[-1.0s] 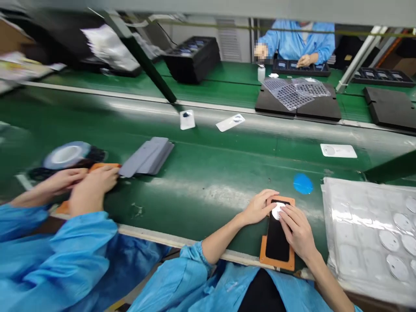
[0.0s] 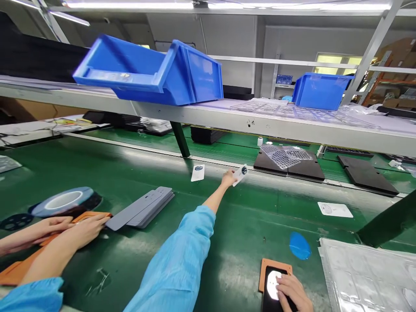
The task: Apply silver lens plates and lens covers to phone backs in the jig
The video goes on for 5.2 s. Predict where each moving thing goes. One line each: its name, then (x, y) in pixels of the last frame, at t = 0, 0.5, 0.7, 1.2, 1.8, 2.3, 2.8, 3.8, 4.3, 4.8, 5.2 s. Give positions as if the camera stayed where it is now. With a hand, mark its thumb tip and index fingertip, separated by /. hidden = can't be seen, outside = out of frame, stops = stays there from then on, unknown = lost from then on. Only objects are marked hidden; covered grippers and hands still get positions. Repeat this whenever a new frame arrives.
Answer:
white phone back cover: (240, 175) (287, 248) (284, 258) (269, 253) (282, 267) (283, 270) (260, 247) outside outside outside outside
round silver lens plate: (275, 285) (283, 288) (283, 288) (283, 288) (283, 288) (283, 288) (283, 288) hidden hidden hidden hidden
round blue protective film: hidden (291, 265) (291, 281) (284, 255) hidden hidden (300, 243) hidden hidden hidden hidden
left hand: (240, 172)/(237, 173) (288, 237)/(280, 240) (287, 256)/(283, 264) (271, 254)/(271, 251) (281, 274)/(284, 263) (285, 281)/(287, 259) (258, 248)/(260, 243) (268, 307)/(281, 296) (268, 308)/(277, 289) outside/(278, 298) outside/(276, 310)
right hand: (281, 292)/(276, 291) (285, 260)/(284, 259) (284, 272)/(282, 276) (295, 264)/(293, 261) (292, 266)/(286, 260) (293, 264)/(286, 260) (306, 251)/(305, 256) (303, 308)/(286, 288) (296, 310)/(281, 284) outside/(282, 292) outside/(285, 305)

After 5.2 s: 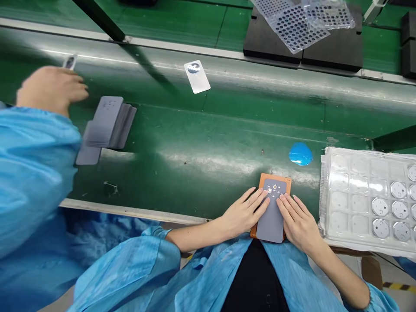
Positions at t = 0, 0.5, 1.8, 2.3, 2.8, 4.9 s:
white phone back cover: (272, 211) (275, 211) (374, 121) stops
white phone back cover: (197, 76) (197, 76) (197, 76) (197, 76) (197, 76) (257, 128)
left hand: (258, 210)/(268, 200) (258, 215)/(271, 192) (268, 222)/(282, 217) unknown
right hand: (288, 216)/(276, 199) (290, 218)/(278, 207) (281, 204)/(278, 194) (306, 226)/(303, 221) (301, 222)/(295, 218) (301, 201)/(304, 188)

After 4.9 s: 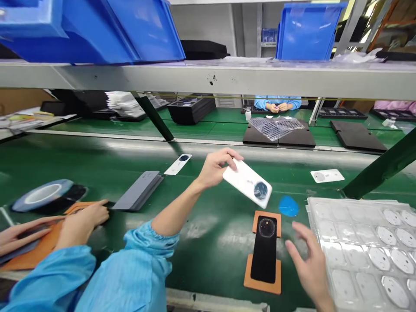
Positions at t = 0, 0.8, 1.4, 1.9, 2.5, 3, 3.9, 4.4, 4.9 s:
white phone back cover: (248, 182) (243, 192) (240, 198) (229, 195) (241, 202) (250, 205) (236, 195) (274, 241) (273, 241)
round silver lens plate: hidden (380, 256) (316, 233) (271, 225) (262, 217) (262, 217) (262, 217) hidden hidden
round blue protective film: (261, 191) (255, 202) (252, 210) (240, 205) (255, 208) (270, 208) (290, 208) hidden hidden
right hand: (289, 243)/(291, 231) (379, 257)/(379, 249) (318, 239)/(321, 233) (270, 220)/(285, 231) (256, 212)/(255, 212) (260, 209)/(257, 211) (299, 205)/(302, 211) (286, 239)/(274, 226) (286, 240)/(275, 229)

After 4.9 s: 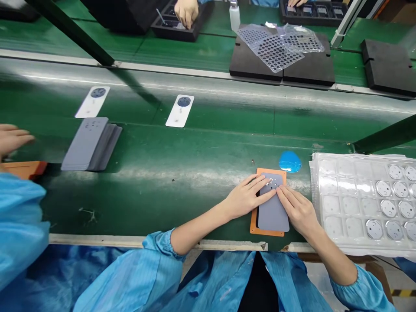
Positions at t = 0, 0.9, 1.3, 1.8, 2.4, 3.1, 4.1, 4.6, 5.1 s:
white phone back cover: (273, 203) (270, 205) (270, 203) (270, 202) (278, 210) (309, 202) (329, 129) stops
white phone back cover: (180, 111) (180, 111) (180, 111) (180, 111) (180, 111) (180, 111) (209, 109) (232, 106) (246, 177)
left hand: (261, 195)/(274, 192) (259, 208)/(272, 192) (258, 207)/(272, 194) (256, 214)/(269, 196) (263, 206)/(269, 183) (280, 211)/(277, 209) (234, 122)/(222, 111) (236, 109)/(226, 104) (246, 165)/(243, 163)
right hand: (285, 199)/(274, 190) (282, 207)/(274, 189) (282, 208)/(275, 191) (283, 216)/(275, 194) (292, 211)/(280, 200) (307, 203)/(301, 185) (280, 148)/(283, 148) (382, 198)/(380, 192) (390, 191)/(394, 187)

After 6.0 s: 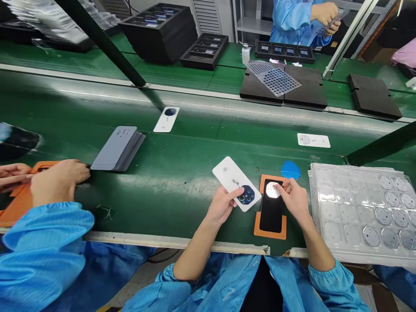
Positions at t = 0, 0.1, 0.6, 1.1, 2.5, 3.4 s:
white phone back cover: (237, 183) (236, 183) (259, 189) (266, 188) (278, 202) (274, 203)
left hand: (245, 190)/(243, 184) (248, 190)/(245, 185) (263, 190)/(270, 190) (266, 194)/(273, 183) (263, 201)/(275, 195) (259, 207)/(269, 197)
right hand: (277, 185)/(284, 189) (278, 188)/(284, 194) (272, 188)/(270, 188) (274, 189)/(270, 189) (290, 204)/(278, 195) (285, 215)/(276, 197)

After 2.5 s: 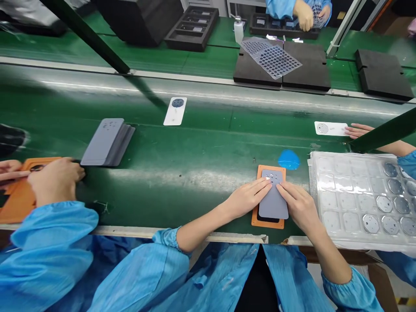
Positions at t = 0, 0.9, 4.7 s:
white phone back cover: (273, 194) (270, 198) (318, 128)
white phone back cover: (175, 111) (175, 111) (260, 139)
left hand: (260, 193)/(272, 186) (256, 198)/(266, 188) (262, 136)/(262, 136)
right hand: (287, 195)/(275, 187) (283, 206)/(274, 188) (302, 190)/(300, 186)

